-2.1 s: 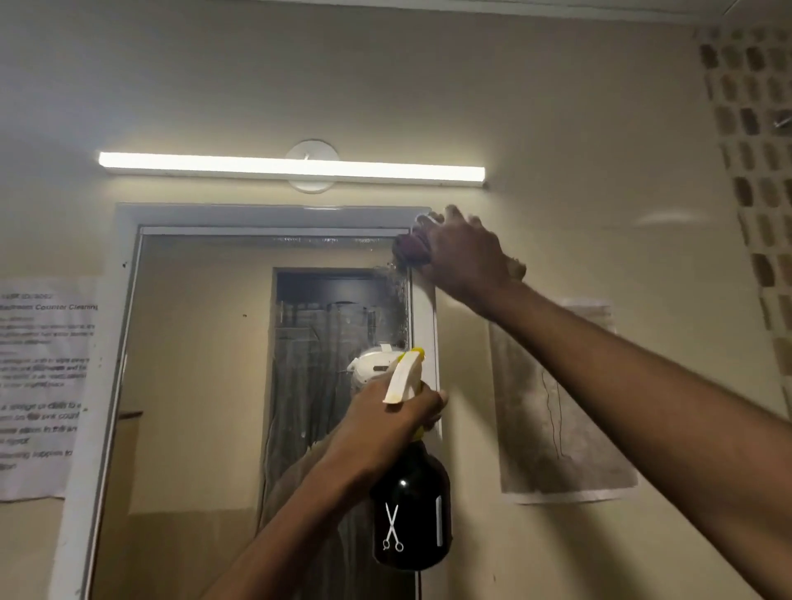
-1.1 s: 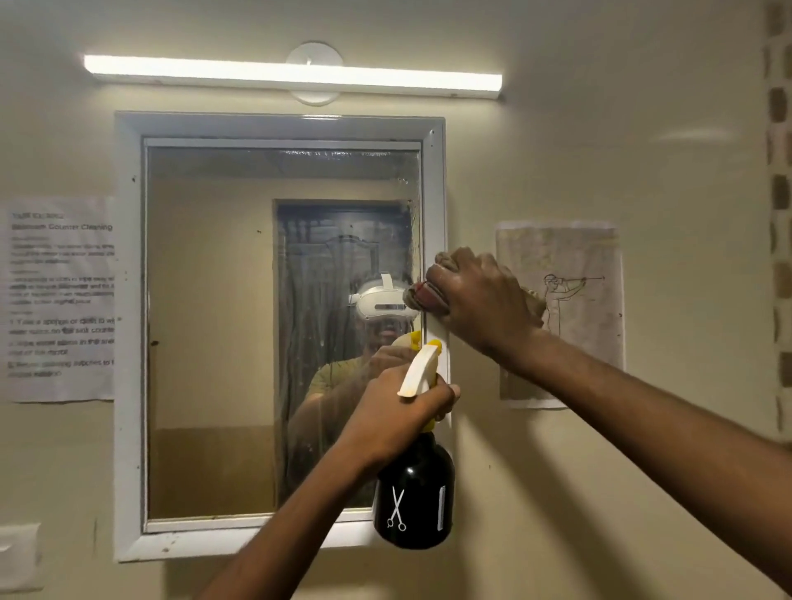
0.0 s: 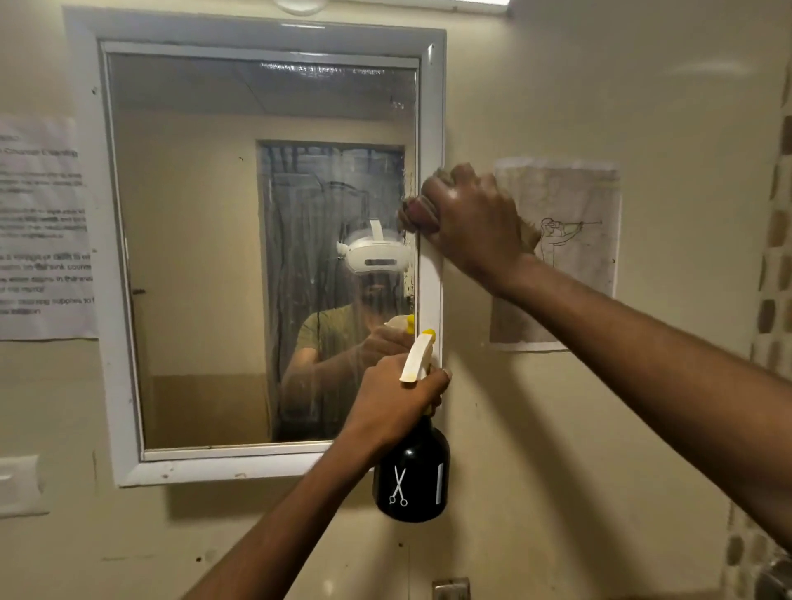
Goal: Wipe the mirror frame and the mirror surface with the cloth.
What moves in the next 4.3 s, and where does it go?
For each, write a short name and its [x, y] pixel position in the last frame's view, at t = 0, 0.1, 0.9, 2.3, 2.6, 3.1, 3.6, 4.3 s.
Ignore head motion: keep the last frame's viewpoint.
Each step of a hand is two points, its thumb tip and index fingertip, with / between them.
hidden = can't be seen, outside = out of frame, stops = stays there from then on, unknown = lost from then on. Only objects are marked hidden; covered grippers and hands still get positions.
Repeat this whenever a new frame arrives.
black spray bottle: [413, 445] [416, 449] [396, 520] outside outside outside outside outside
brown cloth with red stripe: [433, 216] [432, 198] [434, 272] [445, 432] [441, 460] [456, 476] [460, 476] [481, 463]
left hand: [445, 371]/[441, 397] [451, 373]/[444, 392] [436, 433]/[420, 448] [439, 543]/[423, 551] [417, 538]/[403, 545] [392, 532]/[380, 550] [383, 542]/[372, 550] [355, 547]/[343, 561]
right hand: [421, 216]/[433, 193] [423, 199]/[434, 171] [426, 267]/[437, 252] [427, 422]/[444, 407] [429, 461]/[435, 430] [422, 468]/[423, 440] [398, 466]/[392, 459] [433, 449]/[437, 440]

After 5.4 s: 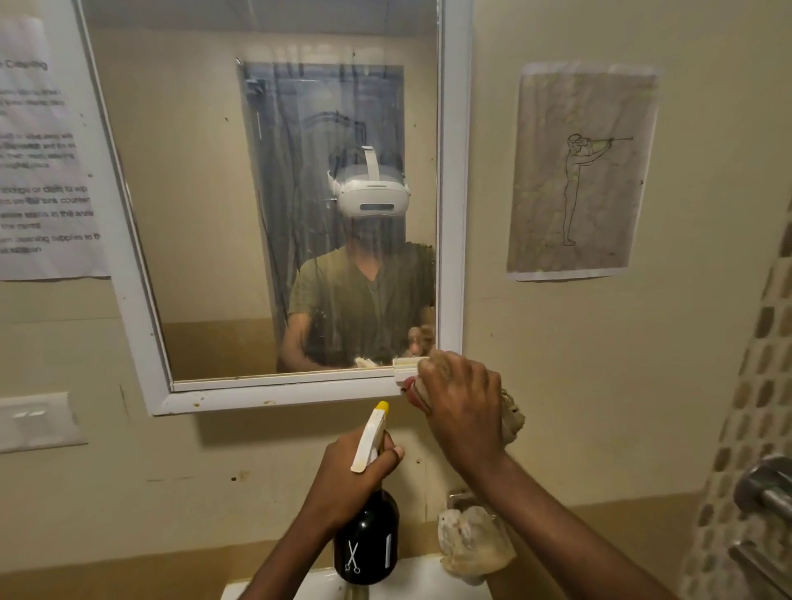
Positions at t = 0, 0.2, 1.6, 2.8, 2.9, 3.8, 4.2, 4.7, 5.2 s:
black spray bottle: [369, 512] [374, 508] [254, 565] [217, 557] [213, 565] [161, 578] [112, 546] [3, 578] [63, 528]
brown cloth with red stripe: [476, 398] [462, 400] [417, 391] [365, 388] [363, 390] [292, 396] [284, 400] [174, 414] [271, 415]
left hand: [399, 450]/[388, 461] [401, 445]/[391, 456] [290, 481]/[285, 490] [257, 473]/[252, 485] [253, 479]/[250, 490] [198, 495]/[194, 503] [156, 466]/[156, 474] [71, 494]/[72, 498] [115, 449]/[118, 461]
right hand: [426, 390]/[431, 362] [415, 377]/[422, 361] [351, 391]/[369, 382] [321, 397]/[331, 394] [318, 395]/[329, 395] [234, 409]/[252, 408] [228, 408]/[250, 402] [104, 421]/[137, 416] [237, 414]/[231, 400]

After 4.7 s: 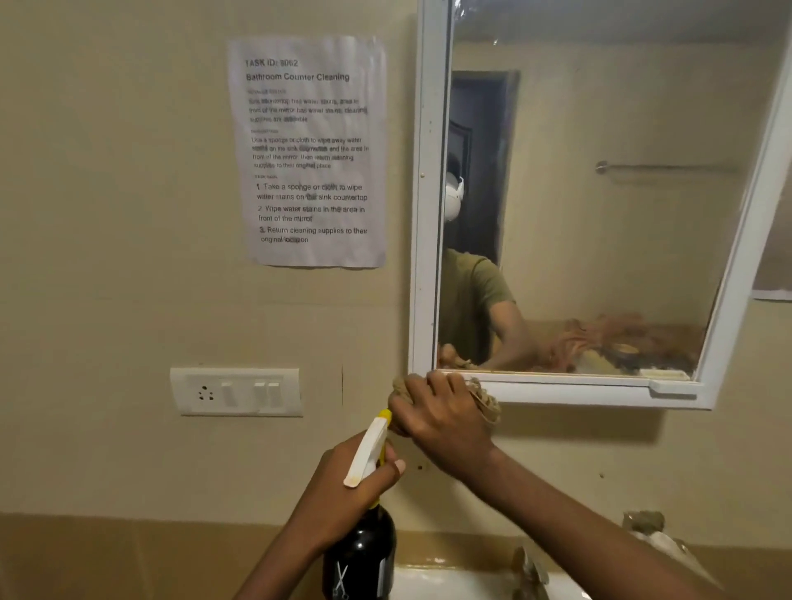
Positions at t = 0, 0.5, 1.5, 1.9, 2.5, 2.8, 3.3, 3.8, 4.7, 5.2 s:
black spray bottle: [364, 529] [393, 493] [384, 449] [371, 434] [376, 412] [372, 389] [392, 364] [389, 314] [380, 251] [377, 187]
brown cloth with red stripe: [448, 400] [525, 411] [462, 410] [464, 387] [450, 274] [462, 355] [476, 356] [460, 213] [463, 82] [475, 195]
left hand: [402, 463]/[394, 467] [426, 427]/[418, 438] [407, 387]/[399, 374] [412, 372]/[406, 388] [417, 347]/[416, 352] [411, 318]/[407, 336] [426, 287]/[417, 307] [437, 221]/[417, 250] [419, 159]/[417, 156] [424, 79]/[414, 119]
right hand: [391, 400]/[408, 398] [481, 406]/[482, 392] [415, 418]/[420, 390] [428, 391]/[425, 368] [414, 253]/[428, 232] [417, 341]/[422, 323] [418, 335]/[428, 308] [425, 200]/[435, 176] [423, 53]/[439, 28] [420, 202]/[426, 168]

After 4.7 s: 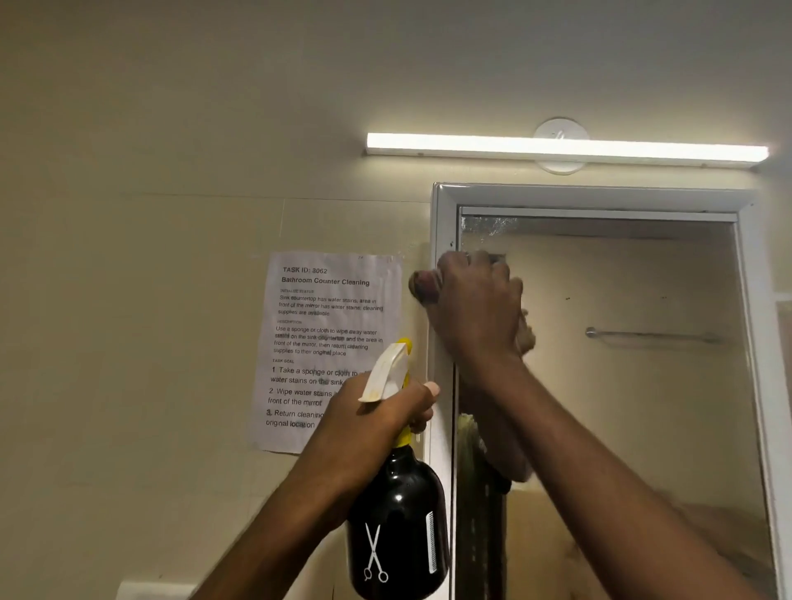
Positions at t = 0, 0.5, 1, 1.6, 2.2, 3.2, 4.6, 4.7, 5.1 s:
black spray bottle: [398, 485] [397, 414] [393, 390] [399, 389] [398, 371] [440, 286] [499, 278] [510, 281] [551, 279]
brown cloth with red stripe: [470, 304] [488, 402] [483, 368] [472, 278] [474, 203] [598, 196] [690, 208] [685, 206] [598, 206]
left hand: [438, 390]/[435, 384] [443, 325]/[432, 350] [440, 303]/[430, 326] [443, 306]/[432, 316] [438, 286]/[432, 298] [484, 222]/[475, 234] [556, 216]/[533, 229] [577, 219]/[546, 234] [617, 229]/[608, 233]
right hand: [435, 283]/[448, 266] [433, 404]/[439, 373] [421, 374]/[439, 347] [430, 261]/[439, 236] [438, 187]/[445, 168] [558, 186]/[585, 168] [652, 195]/[686, 175] [641, 194]/[674, 173] [570, 172]/[570, 165]

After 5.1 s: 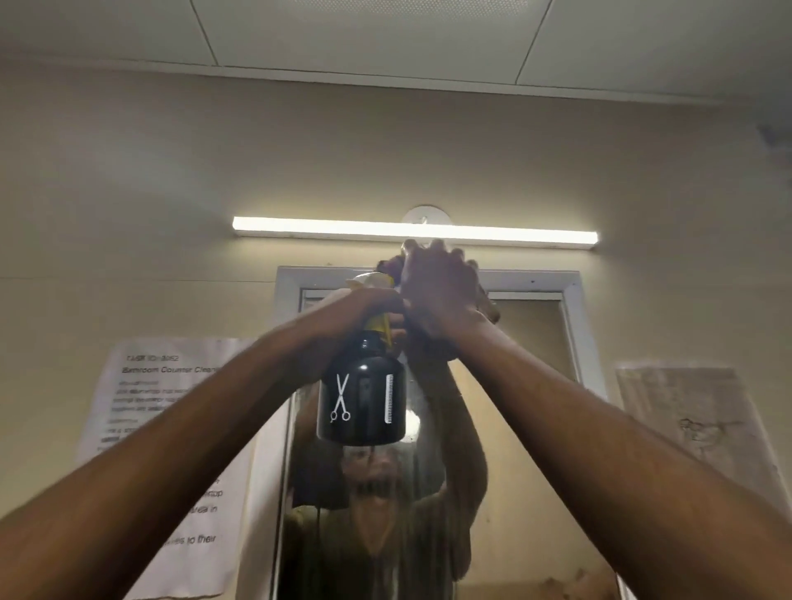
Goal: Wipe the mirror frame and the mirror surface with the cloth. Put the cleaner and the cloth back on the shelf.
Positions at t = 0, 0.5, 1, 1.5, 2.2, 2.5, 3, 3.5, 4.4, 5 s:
black spray bottle: [363, 367] [443, 366] [494, 371] [528, 369] [534, 443] [509, 582] outside hidden hidden hidden
brown cloth with red stripe: [438, 287] [582, 282] [601, 290] [604, 284] [635, 432] [653, 535] outside outside hidden hidden
left hand: [419, 316]/[420, 318] [479, 308]/[474, 313] [535, 316]/[532, 324] [566, 314]/[569, 318] [575, 371]/[567, 375] [552, 469]/[534, 478] outside outside unknown
right hand: [405, 257]/[410, 249] [547, 268]/[569, 256] [562, 278]/[585, 264] [558, 274]/[576, 256] [592, 408]/[601, 406] [602, 480]/[610, 479] outside outside unknown

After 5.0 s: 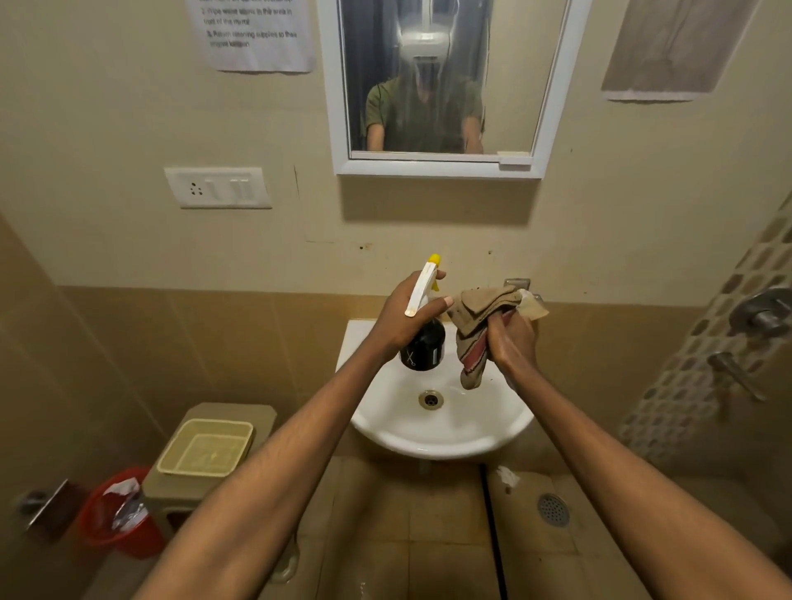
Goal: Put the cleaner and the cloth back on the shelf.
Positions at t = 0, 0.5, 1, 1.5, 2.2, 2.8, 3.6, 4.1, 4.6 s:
black spray bottle: [423, 330] [398, 334] [248, 338] [165, 355] [187, 423] [194, 443] stops
brown cloth with red stripe: [478, 329] [446, 325] [304, 318] [213, 337] [216, 419] [216, 442] [219, 446] [219, 448] [221, 452]
left hand: [450, 297]/[443, 274] [420, 298]/[414, 274] [266, 303]/[261, 284] [188, 332]/[172, 333] [197, 411]/[196, 405] [204, 427]/[198, 433] [201, 433]/[194, 441] [199, 440]/[193, 425] [191, 447]/[188, 433]
right hand: [494, 300]/[479, 313] [456, 296]/[458, 295] [308, 292]/[308, 290] [214, 322]/[217, 326] [227, 390]/[232, 401] [226, 413]/[228, 425] [215, 439]/[228, 433] [221, 441]/[239, 432] [223, 455]/[232, 437]

